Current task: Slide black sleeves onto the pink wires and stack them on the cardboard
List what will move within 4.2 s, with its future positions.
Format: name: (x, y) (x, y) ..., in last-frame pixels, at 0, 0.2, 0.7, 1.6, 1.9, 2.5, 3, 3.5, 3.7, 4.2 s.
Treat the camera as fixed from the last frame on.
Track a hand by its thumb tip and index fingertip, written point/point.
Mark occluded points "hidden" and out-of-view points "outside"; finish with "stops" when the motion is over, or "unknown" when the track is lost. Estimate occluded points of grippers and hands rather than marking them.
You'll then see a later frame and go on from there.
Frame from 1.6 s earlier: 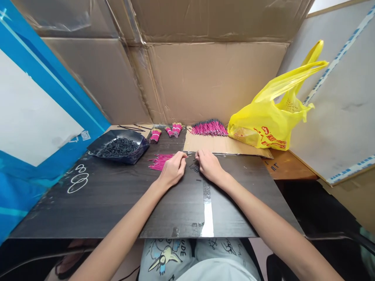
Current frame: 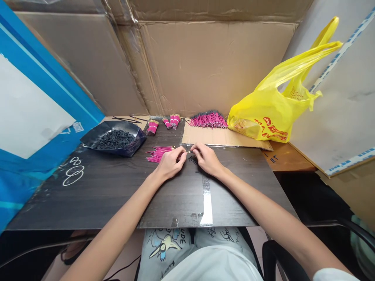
left hand: (185, 154)/(185, 158) (186, 154)/(185, 158) (185, 155)/(184, 160) (186, 156)/(185, 161) (188, 156)/(187, 159) (187, 153)/(188, 154) (187, 153)/(192, 151) (186, 152)/(190, 150) (188, 153)/(191, 153) (187, 152)/(187, 157)

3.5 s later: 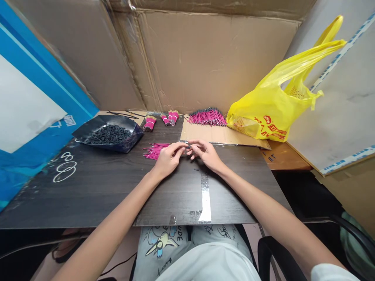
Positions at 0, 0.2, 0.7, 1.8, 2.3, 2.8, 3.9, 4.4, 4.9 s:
small bunch of pink wires: (186, 148) (188, 149) (187, 150) (210, 133) (208, 118) (194, 121) hidden (192, 121) hidden
small bunch of black sleeves: (189, 148) (190, 149) (189, 150) (206, 125) (206, 112) hidden hidden hidden hidden
left hand: (184, 149)/(188, 148) (187, 150)/(189, 150) (186, 150)/(185, 154) (187, 139)/(192, 135) (194, 152)/(202, 142) (200, 159)/(203, 159) (203, 162)/(205, 163) stops
right hand: (192, 147)/(188, 145) (191, 149)/(190, 146) (190, 150)/(189, 149) (200, 132)/(203, 134) (207, 116)/(206, 114) (194, 118)/(195, 118) unknown

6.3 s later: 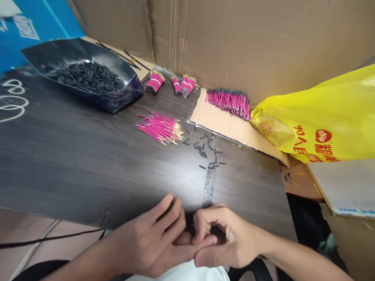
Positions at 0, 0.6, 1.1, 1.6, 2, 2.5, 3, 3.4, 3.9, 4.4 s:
left hand: (180, 242)/(191, 229) (189, 233)/(204, 226) (191, 234)/(218, 228) (188, 229)/(204, 228) (186, 225)/(203, 223) (178, 101)/(185, 105) (149, 119)/(165, 118) (150, 114)/(159, 118) (155, 122)/(158, 123) (158, 122)/(169, 119)
right hand: outside/(205, 250) (198, 265)/(202, 247) outside/(206, 244) outside/(203, 256) outside/(189, 251) (221, 155)/(217, 153) (217, 166)/(211, 164) (216, 168)/(209, 166) (213, 169)/(207, 167) (213, 169)/(207, 168)

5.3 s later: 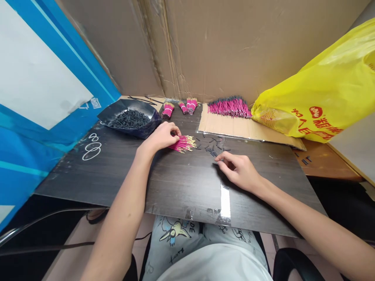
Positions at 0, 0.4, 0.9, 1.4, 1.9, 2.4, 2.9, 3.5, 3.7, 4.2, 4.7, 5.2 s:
small bunch of pink wires: hidden (178, 138) (194, 135) (217, 151) (219, 151) (216, 142) (214, 139) (214, 139) (213, 138) (215, 142) (218, 152) (216, 152)
left hand: (177, 137)/(181, 139) (178, 137)/(179, 139) (192, 137)/(192, 139) (221, 157)/(220, 158) (222, 157)/(221, 154) (218, 145)/(213, 150) (217, 143)/(211, 147) (215, 142)/(210, 147) (214, 142)/(209, 146) (217, 145)/(211, 150) (219, 154)/(211, 158) (217, 155)/(210, 159)
right hand: (221, 164)/(217, 164) (221, 163)/(217, 163) (221, 158)/(218, 156) (222, 153)/(222, 152) (221, 153)/(222, 152) (233, 149)/(229, 149) (229, 157)/(230, 158) (226, 156)/(224, 156) (227, 159)/(224, 158) (229, 162)/(224, 160) (222, 154)/(223, 155) (222, 156)/(222, 155)

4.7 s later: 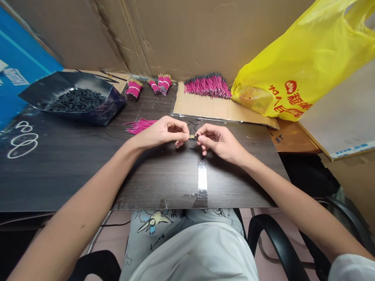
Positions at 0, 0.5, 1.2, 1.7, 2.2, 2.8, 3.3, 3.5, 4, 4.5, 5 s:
small bunch of pink wires: (190, 137) (189, 137) (190, 137) (193, 135) (197, 131) stops
small bunch of black sleeves: (196, 137) (195, 138) (196, 138) (198, 134) (202, 131) (202, 132) (201, 132) stops
left hand: (191, 139)/(184, 144) (190, 140)/(183, 145) (191, 141)/(184, 144) (194, 138)/(187, 142) (199, 134)/(192, 139) (198, 135)/(193, 139) (199, 135)/(193, 140) (201, 135)/(194, 140) (200, 134)/(194, 140) stops
right hand: (195, 139)/(198, 139) (195, 141)/(197, 140) (198, 139)/(197, 139) (196, 137)/(199, 136) (202, 132)/(204, 134) (203, 133)/(203, 135) (201, 134)/(201, 132) (201, 135)/(201, 132) (203, 128)/(205, 129) (203, 134)/(205, 135) (200, 133)/(200, 133)

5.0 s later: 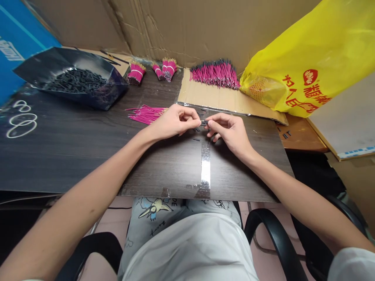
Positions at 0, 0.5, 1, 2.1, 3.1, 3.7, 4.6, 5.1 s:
small bunch of pink wires: (201, 123) (200, 126) (200, 126) (200, 124) (201, 130) (198, 99) (195, 76) hidden
small bunch of black sleeves: (204, 123) (203, 126) (204, 126) (204, 124) (208, 107) hidden hidden hidden
left hand: (203, 124)/(197, 129) (205, 128)/(198, 131) (206, 129)/(197, 132) (206, 126)/(199, 130) (212, 115)/(212, 123) (194, 108)/(200, 111) (203, 128)/(203, 128) (203, 129)/(203, 130)

